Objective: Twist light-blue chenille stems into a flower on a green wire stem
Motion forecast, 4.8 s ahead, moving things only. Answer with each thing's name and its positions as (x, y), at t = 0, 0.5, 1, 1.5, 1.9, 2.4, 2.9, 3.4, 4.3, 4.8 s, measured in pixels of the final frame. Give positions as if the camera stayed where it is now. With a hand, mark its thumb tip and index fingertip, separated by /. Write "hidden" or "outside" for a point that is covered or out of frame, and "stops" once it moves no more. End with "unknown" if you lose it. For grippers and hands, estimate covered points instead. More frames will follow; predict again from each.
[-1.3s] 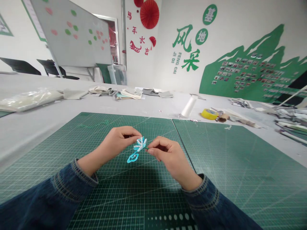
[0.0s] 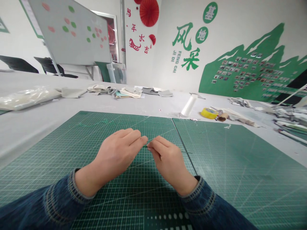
light-blue chenille flower on green wire stem: (145, 146) (139, 145) (153, 131) (148, 136) (136, 154) (149, 133) (148, 135) (140, 150) (153, 132) (135, 156)
left hand: (142, 143)/(145, 142) (143, 142)/(144, 146) (150, 147)/(153, 150) (147, 150)/(147, 153) (142, 141)/(141, 141) (148, 143)/(149, 148) (148, 150)/(149, 150) (141, 141)/(143, 139) (149, 149)/(151, 150) (142, 141)/(142, 143)
right hand: (151, 146)/(147, 152) (147, 150)/(149, 151) (156, 139)/(159, 141) (160, 140)/(155, 144) (148, 149)/(143, 155) (154, 141)/(156, 143) (159, 140)/(156, 145) (152, 147)/(147, 153) (159, 139)/(160, 142) (147, 150)/(144, 155)

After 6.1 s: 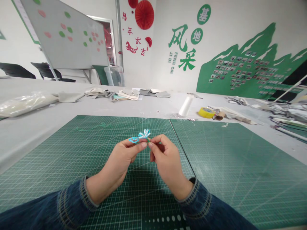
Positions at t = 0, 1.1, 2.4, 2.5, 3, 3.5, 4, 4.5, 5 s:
light-blue chenille flower on green wire stem: (144, 135) (146, 131) (130, 153) (127, 154) (145, 134) (145, 135) (130, 154) (138, 141) (146, 135)
left hand: (148, 144)/(146, 143) (144, 143)/(145, 143) (134, 138)/(135, 140) (133, 140)/(134, 143) (141, 145)/(142, 147) (142, 151)/(145, 151) (134, 142)/(136, 145) (138, 146)/(137, 148) (143, 147)/(145, 150)
right hand: (149, 143)/(151, 146) (149, 143)/(152, 146) (145, 151)/(138, 155) (143, 152)/(136, 156) (150, 143)/(149, 141) (155, 141)/(148, 140) (145, 152)/(136, 155) (146, 147)/(142, 146) (156, 142)/(150, 140)

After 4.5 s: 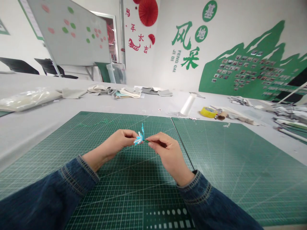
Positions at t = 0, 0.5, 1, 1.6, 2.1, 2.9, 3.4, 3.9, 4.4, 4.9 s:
light-blue chenille flower on green wire stem: (141, 137) (149, 132) (138, 146) (142, 136) (153, 128) (133, 148) (150, 130) (145, 135) (136, 147) (146, 133)
left hand: (141, 142)/(139, 144) (146, 143)/(147, 146) (140, 137)/(141, 137) (139, 137)/(140, 139) (147, 146)/(149, 150) (135, 136)/(136, 138) (146, 146)/(146, 148) (144, 144)/(145, 145) (136, 134)/(137, 133) (141, 140)/(139, 143)
right hand: (149, 143)/(145, 142) (158, 139)/(152, 137) (149, 146)/(144, 148) (150, 142)/(147, 142) (159, 135)/(155, 133) (146, 148)/(139, 150) (155, 138)/(153, 135) (154, 140)/(148, 140) (148, 147)/(141, 150) (152, 139)/(149, 138)

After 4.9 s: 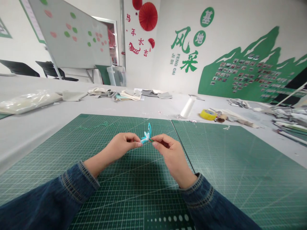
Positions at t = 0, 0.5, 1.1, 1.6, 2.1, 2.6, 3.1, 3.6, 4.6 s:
light-blue chenille flower on green wire stem: (147, 136) (150, 135) (137, 152) (140, 146) (153, 133) (141, 147) (136, 155) (149, 136) (140, 151)
left hand: (141, 144)/(140, 147) (147, 151)/(148, 155) (138, 140)/(138, 141) (138, 140)/(139, 142) (148, 150)/(151, 153) (140, 143)/(141, 143) (137, 142)/(137, 145) (145, 149)/(144, 151) (140, 143)/(141, 143)
right hand: (153, 143)/(150, 141) (159, 141)/(153, 140) (149, 151)/(142, 154) (150, 150)/(145, 151) (157, 140)/(156, 139) (151, 147)/(145, 150) (147, 152)/(143, 158) (154, 142)/(153, 142) (149, 150)/(145, 153)

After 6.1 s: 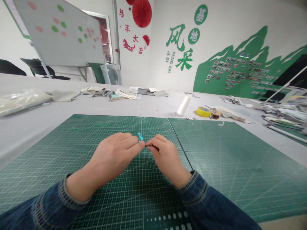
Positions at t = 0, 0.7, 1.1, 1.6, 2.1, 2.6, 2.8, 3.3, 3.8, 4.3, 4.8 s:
light-blue chenille flower on green wire stem: (141, 139) (143, 140) (151, 131) (144, 137) (137, 151) (143, 141) (149, 134) (146, 139) (138, 153) (138, 156) (151, 133)
left hand: (138, 147)/(141, 148) (137, 140)/(138, 141) (149, 148)/(149, 151) (141, 148)/(144, 147) (137, 142)/(137, 143) (138, 140)/(138, 143) (144, 146)/(143, 150) (144, 152)/(145, 153) (138, 143)/(136, 145) (138, 142)/(136, 142) (144, 140)/(149, 146)
right hand: (150, 145)/(145, 148) (149, 146)/(150, 145) (155, 137)/(154, 136) (152, 142)/(147, 143) (146, 150)/(143, 155) (149, 147)/(148, 146) (153, 140)/(154, 141) (155, 141)/(149, 143) (145, 150)/(143, 155) (145, 153)/(143, 156) (155, 139)/(157, 141)

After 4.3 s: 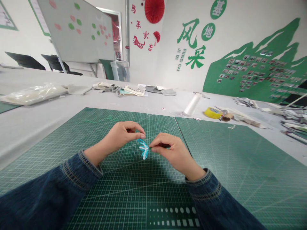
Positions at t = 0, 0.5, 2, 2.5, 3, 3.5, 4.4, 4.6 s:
light-blue chenille flower on green wire stem: (144, 149) (158, 129) (165, 126) (156, 130) (162, 128) (163, 127) (164, 125) (162, 127)
left hand: (145, 136)/(143, 136) (152, 135)/(156, 141) (142, 126)/(143, 127) (159, 138)/(158, 140) (151, 131)/(154, 139) (134, 116)/(142, 128) (130, 114)/(138, 130) (128, 114)/(140, 121)
right hand: (152, 147)/(150, 150) (163, 134)/(164, 136) (165, 132)/(165, 132) (158, 136)/(158, 135) (163, 133)/(163, 132) (164, 133)/(164, 132) (164, 132)/(165, 132) (161, 133)/(162, 133)

